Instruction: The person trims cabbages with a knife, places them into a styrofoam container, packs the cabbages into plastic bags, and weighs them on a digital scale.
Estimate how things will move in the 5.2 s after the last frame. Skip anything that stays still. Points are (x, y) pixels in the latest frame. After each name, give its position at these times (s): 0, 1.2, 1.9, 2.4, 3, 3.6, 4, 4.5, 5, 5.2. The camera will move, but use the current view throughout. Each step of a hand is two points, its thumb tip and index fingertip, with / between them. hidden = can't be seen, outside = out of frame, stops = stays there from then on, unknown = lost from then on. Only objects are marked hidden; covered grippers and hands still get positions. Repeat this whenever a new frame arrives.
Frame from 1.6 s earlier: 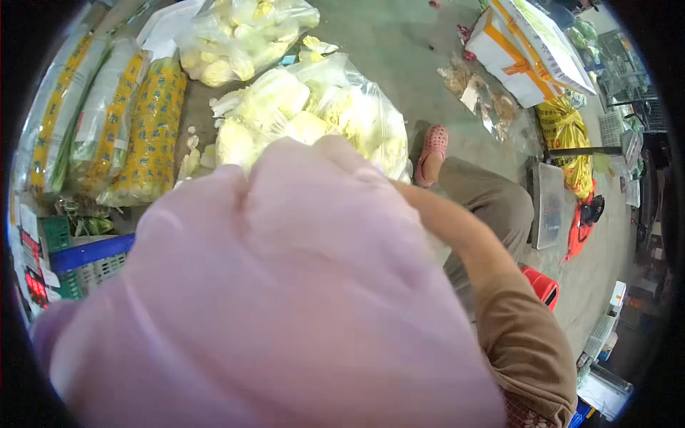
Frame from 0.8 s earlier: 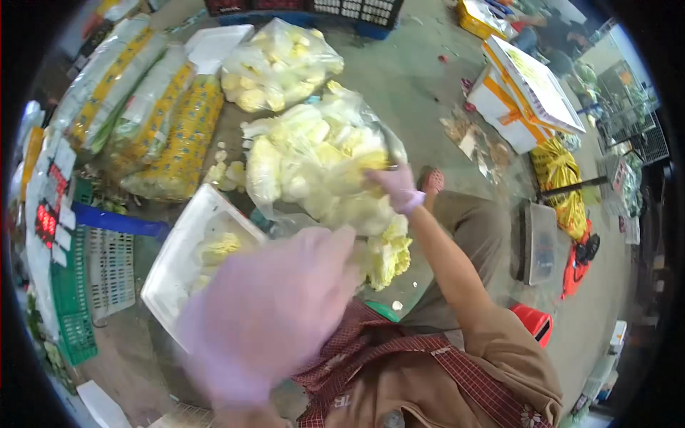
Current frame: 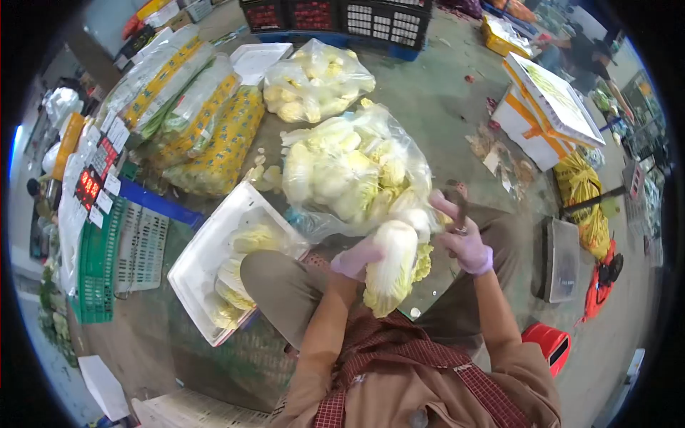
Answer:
curved knife: (458, 209) (424, 234) (432, 269) (447, 254) (442, 253) (437, 275) (432, 276) (460, 227) (434, 227) (431, 225)
small napa cabbage: (391, 266) (393, 261) (433, 265) (435, 269) (437, 280) (433, 277) (432, 277) (428, 282) (422, 262) (420, 259)
left hand: (373, 235)/(393, 232) (392, 234)/(390, 222) (423, 291)/(424, 242) (422, 298)/(428, 251) (422, 302)/(431, 256) (420, 302)/(429, 257) (419, 303)/(429, 258) (418, 295)/(424, 254) (407, 244)/(410, 235) (411, 250)/(409, 234)
right hand: (436, 239)/(435, 205) (415, 256)/(412, 241) (446, 265)/(444, 242) (460, 246)/(455, 223) (455, 255)/(449, 232) (452, 261)/(444, 241) (444, 267)/(440, 244) (453, 244)/(451, 233) (423, 254)/(425, 236) (423, 252)/(425, 235)

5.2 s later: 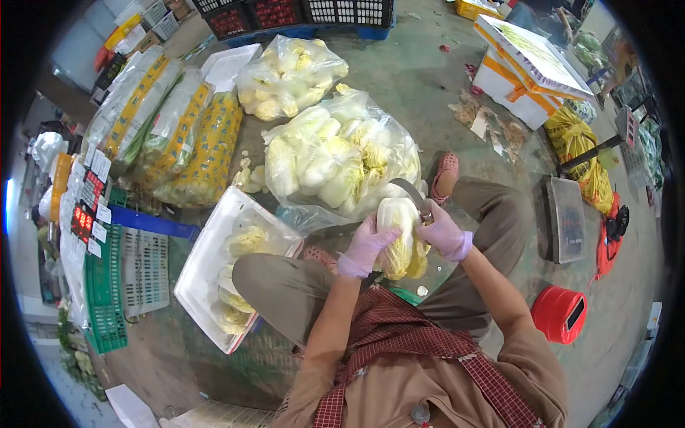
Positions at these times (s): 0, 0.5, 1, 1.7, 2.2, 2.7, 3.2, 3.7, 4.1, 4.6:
curved knife: (417, 199) (432, 190) (427, 187) (407, 198) (394, 205) (380, 205) stops
small napa cabbage: (398, 236) (366, 225) (367, 230) (193, 266) (217, 263) (196, 281) stops
large napa cabbage: (229, 288) (229, 288) (229, 288) (229, 288) (229, 288) (224, 283) (205, 279) (210, 235) (293, 205) (268, 217)
left hand: (397, 228)/(394, 212) (344, 205)/(382, 201) (341, 213)/(373, 203) (188, 261)/(183, 270) (210, 256)/(207, 261) (236, 270)/(208, 280) (192, 270)/(193, 259) (192, 214)/(214, 190) (263, 184)/(283, 172) (247, 200)/(264, 185)
right hand: (413, 229)/(413, 210) (432, 212)/(432, 201) (427, 211)/(422, 208) (409, 220)/(409, 217) (400, 224)/(399, 221) (388, 227)/(387, 224) (395, 228)/(393, 226) (394, 231)/(391, 227) (392, 232)/(390, 228) (395, 222)/(392, 218)

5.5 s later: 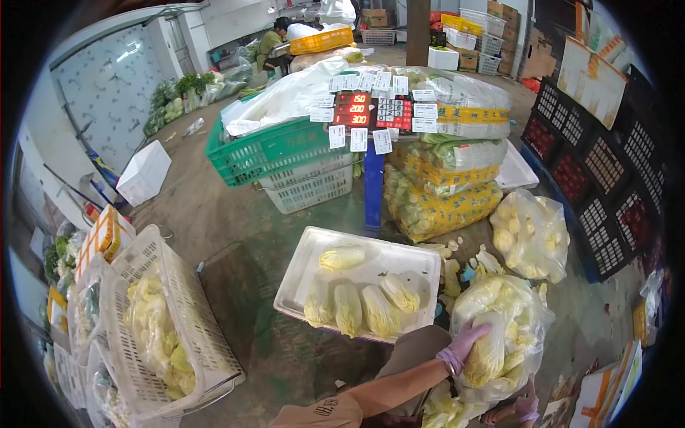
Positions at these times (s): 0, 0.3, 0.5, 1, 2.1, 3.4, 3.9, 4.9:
large napa cabbage: (484, 349) (484, 347) (485, 346) (439, 308) (386, 310) (361, 308) stops
left hand: (489, 325)/(492, 318) (486, 322)/(490, 315) (485, 322)/(489, 315) (438, 289)/(443, 279) (402, 296)/(373, 275) (517, 333)/(521, 325) (531, 299)/(529, 289) (532, 316)/(539, 294)
right hand: (520, 399)/(529, 377) (518, 392)/(528, 373) (516, 393)/(518, 380) (512, 398)/(519, 382) (513, 402)/(518, 386) (541, 403)/(554, 387) (545, 411)/(560, 394) (542, 413)/(556, 397)

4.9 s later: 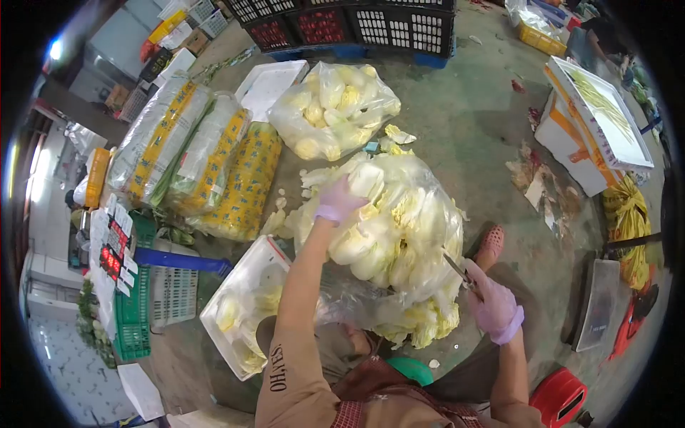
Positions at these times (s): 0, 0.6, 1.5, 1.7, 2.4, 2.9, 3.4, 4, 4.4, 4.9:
curved knife: (459, 271) (437, 350) (424, 384) (439, 371) (461, 333) (481, 314) (466, 333) (466, 322) (442, 315) (420, 314)
pale napa cabbage: (363, 188) (408, 338) (408, 375) (406, 377) (410, 362) (448, 350) (429, 351) (370, 356) (301, 376) (234, 362)
left hand: (361, 202)/(346, 176) (396, 354)/(407, 329) (403, 405)/(412, 367) (399, 409)/(409, 371) (400, 387)/(414, 359) (399, 358)/(408, 340) (425, 381)/(427, 351) (341, 355)/(384, 352) (268, 400)/(298, 363) (215, 365)/(222, 360)
right hand: (472, 295)/(473, 264) (440, 358)/(439, 344) (441, 383)/(441, 375) (450, 372)/(451, 365) (436, 360)/(446, 346) (468, 350)/(455, 338) (445, 358)/(452, 344) (456, 341)/(461, 330) (436, 338)/(436, 332) (417, 338)/(419, 331)

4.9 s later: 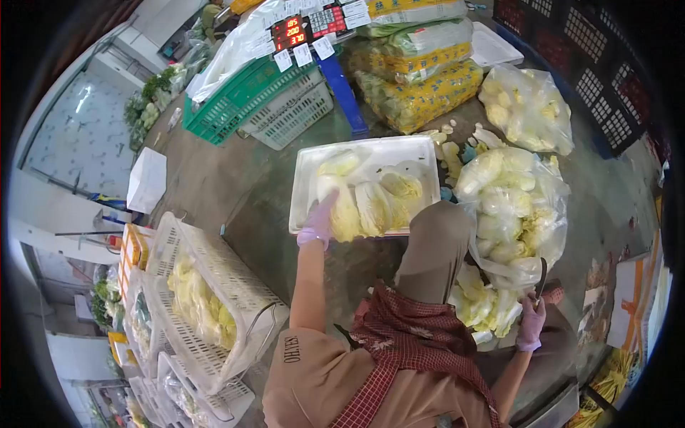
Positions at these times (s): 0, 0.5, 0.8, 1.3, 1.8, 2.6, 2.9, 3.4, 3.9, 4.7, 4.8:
curved knife: (542, 281) (540, 281) (539, 279) (538, 280) (542, 295) (548, 372) (562, 326) (510, 265) hidden hidden hidden
left hand: (334, 194)/(329, 197) (352, 201)/(337, 193) (342, 204)/(337, 199) (346, 191)/(327, 192) (486, 235)/(482, 222) (479, 320)/(488, 294) (438, 340)/(446, 322) (317, 303)/(333, 295) (278, 188)/(289, 186) (233, 162)/(241, 159) (233, 158)/(241, 155)
right hand: (525, 299)/(528, 295) (525, 299)/(527, 295) (525, 299)/(527, 293) (523, 299)/(526, 295) (526, 307)/(532, 301) (539, 379)/(553, 363) (551, 356)/(560, 339) (502, 283)/(503, 263) (389, 275)/(393, 267) (242, 120)/(242, 116) (226, 108)/(223, 101)

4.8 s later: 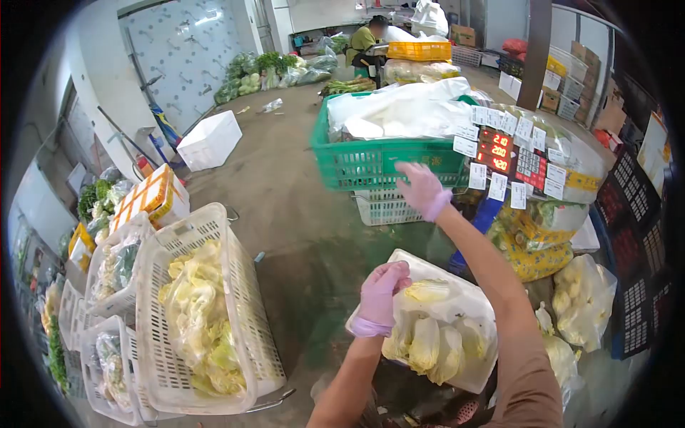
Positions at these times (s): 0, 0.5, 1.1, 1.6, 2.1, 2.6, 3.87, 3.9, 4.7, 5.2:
thin clear plastic bag: hidden hidden hidden hidden hidden hidden (296, 395) (299, 402) outside outside
left hand: (396, 267)/(404, 266) (379, 259)/(388, 259) (385, 268)/(391, 267) (384, 264)/(394, 265) (373, 263)/(379, 263) (358, 262)/(366, 261) outside outside outside (280, 425)/(265, 417)
right hand: (401, 183)/(400, 171) (363, 151)/(366, 139) (400, 124)/(402, 123) (395, 125)/(401, 123) (398, 124)/(399, 127) (359, 139)/(359, 127) (350, 397)/(348, 378) (339, 408)/(338, 387) (374, 426)/(369, 427) (434, 401)/(434, 397)

